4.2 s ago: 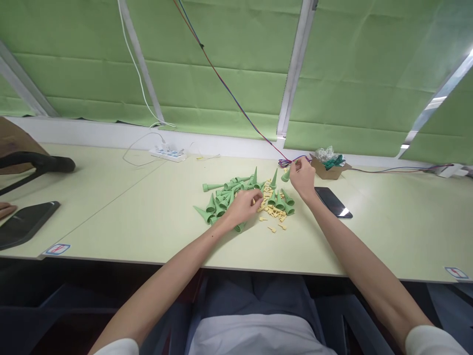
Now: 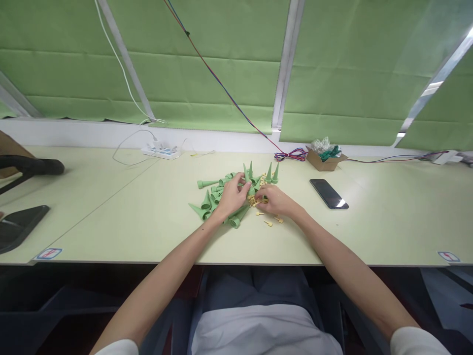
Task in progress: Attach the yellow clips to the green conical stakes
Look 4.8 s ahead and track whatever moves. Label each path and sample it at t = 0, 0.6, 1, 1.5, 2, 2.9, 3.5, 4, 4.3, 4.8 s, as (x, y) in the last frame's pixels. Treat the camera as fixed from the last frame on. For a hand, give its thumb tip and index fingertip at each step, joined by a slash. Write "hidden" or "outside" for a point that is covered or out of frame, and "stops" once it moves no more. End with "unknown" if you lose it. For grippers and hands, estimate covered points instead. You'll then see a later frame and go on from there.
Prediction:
small yellow clip: hidden hidden hidden (252, 200) (253, 188) stops
right hand: (259, 204)/(257, 204) (255, 206)/(253, 206) (255, 206)/(254, 207) (254, 203)/(254, 207) (258, 191)/(251, 190) (255, 184)/(260, 188) (254, 184)/(260, 189) (254, 185)/(262, 193) (255, 184)/(264, 194) (251, 190)/(251, 189)

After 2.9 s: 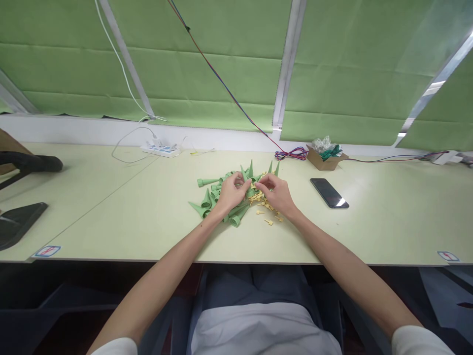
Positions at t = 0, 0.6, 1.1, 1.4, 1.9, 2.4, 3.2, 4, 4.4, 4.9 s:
green paper cone: (245, 176) (245, 176) (246, 176) (246, 176) (243, 174) (245, 176) (246, 175) (251, 180) (253, 180) (254, 186)
left hand: (254, 179)/(244, 183) (255, 181)/(244, 184) (255, 180)/(245, 181) (254, 181)/(246, 181) (251, 179)/(242, 180) (252, 180)/(244, 182) (253, 178)/(246, 183) (256, 177)/(253, 185) (249, 171)/(253, 178) (255, 175)/(247, 192)
right hand: (256, 183)/(260, 187) (255, 183)/(260, 188) (255, 183)/(262, 191) (255, 182)/(265, 192) (251, 189)/(251, 187) (253, 188)/(255, 193) (255, 183)/(262, 194) (258, 183)/(267, 194) (261, 179)/(267, 192) (262, 177)/(265, 187)

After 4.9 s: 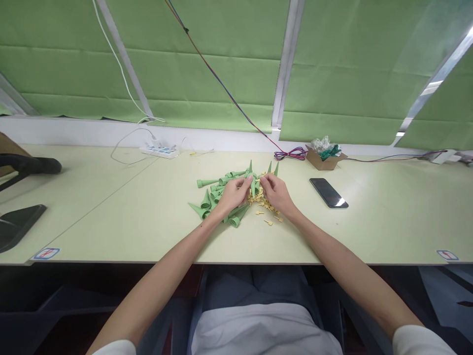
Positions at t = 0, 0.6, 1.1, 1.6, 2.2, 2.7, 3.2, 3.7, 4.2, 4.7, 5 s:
green paper cone: (253, 186) (256, 192) (255, 180) (251, 184) (252, 177) (255, 175) (255, 182) (258, 188) (257, 192) (256, 179) (253, 183)
left hand: (254, 175)/(246, 193) (259, 184)/(251, 191) (257, 185)/(253, 185) (250, 172)/(251, 189) (257, 182)/(251, 192) (257, 184)/(256, 184) (253, 177)/(251, 195) (258, 182)/(252, 195) (260, 188)/(252, 192) (257, 185)/(252, 188) (251, 173)/(252, 192)

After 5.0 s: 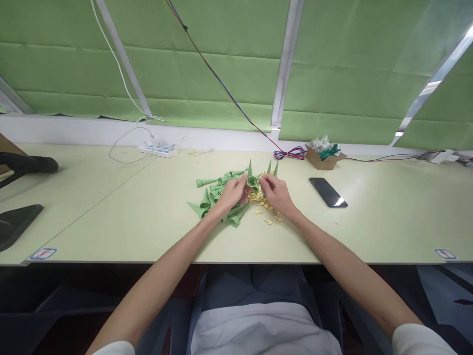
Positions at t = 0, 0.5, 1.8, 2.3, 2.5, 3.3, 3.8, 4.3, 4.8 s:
green paper cone: (252, 182) (251, 184) (256, 174) (255, 183) (256, 184) (257, 183) (258, 178) (256, 184) (254, 181)
left hand: (251, 172)/(251, 192) (253, 175)/(252, 192) (256, 183)/(252, 183) (257, 176)/(255, 193) (258, 178)/(257, 191) (260, 190)/(258, 184) (258, 186)/(254, 183) (256, 175)/(254, 191) (259, 184)/(254, 193)

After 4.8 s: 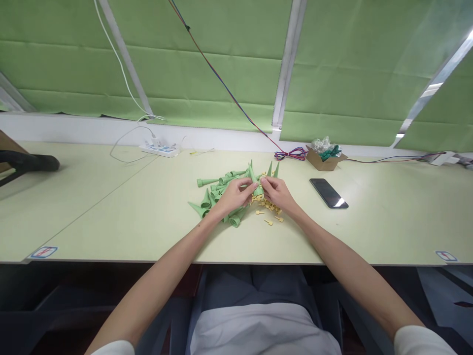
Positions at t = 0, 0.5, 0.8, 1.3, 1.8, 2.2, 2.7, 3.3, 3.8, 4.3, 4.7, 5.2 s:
left hand: (261, 184)/(254, 193) (259, 187)/(258, 188) (257, 185)/(255, 179) (262, 181)/(257, 195) (265, 192)/(255, 192) (261, 191)/(256, 185) (257, 179)/(255, 191) (257, 177)/(260, 188) (262, 186)/(255, 189) (260, 189)/(259, 186) (258, 180)/(256, 184) (266, 188)/(259, 192)
right hand: (260, 179)/(269, 191) (261, 177)/(269, 191) (265, 174)/(268, 187) (265, 175)/(267, 187) (265, 176)/(270, 190) (264, 175)/(271, 192) (265, 175)/(267, 188) (263, 177)/(267, 189) (262, 177)/(267, 189) (261, 176)/(271, 195) (270, 171)/(272, 187) (265, 175)/(268, 188)

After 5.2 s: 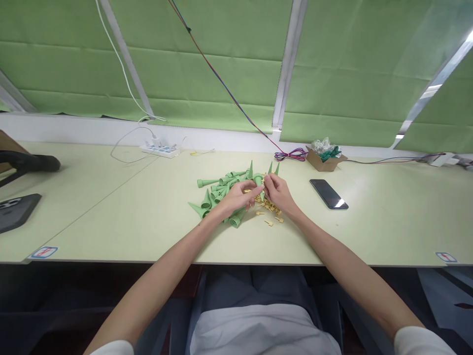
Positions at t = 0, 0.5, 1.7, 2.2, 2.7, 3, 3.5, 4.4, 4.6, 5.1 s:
left hand: (266, 188)/(259, 193) (267, 197)/(256, 191) (254, 173)/(254, 188) (262, 184)/(259, 184) (263, 193)/(259, 178) (263, 194)/(262, 182) (255, 175)/(252, 182) (265, 191)/(256, 190) (264, 193)/(257, 188) (261, 186)/(255, 191)

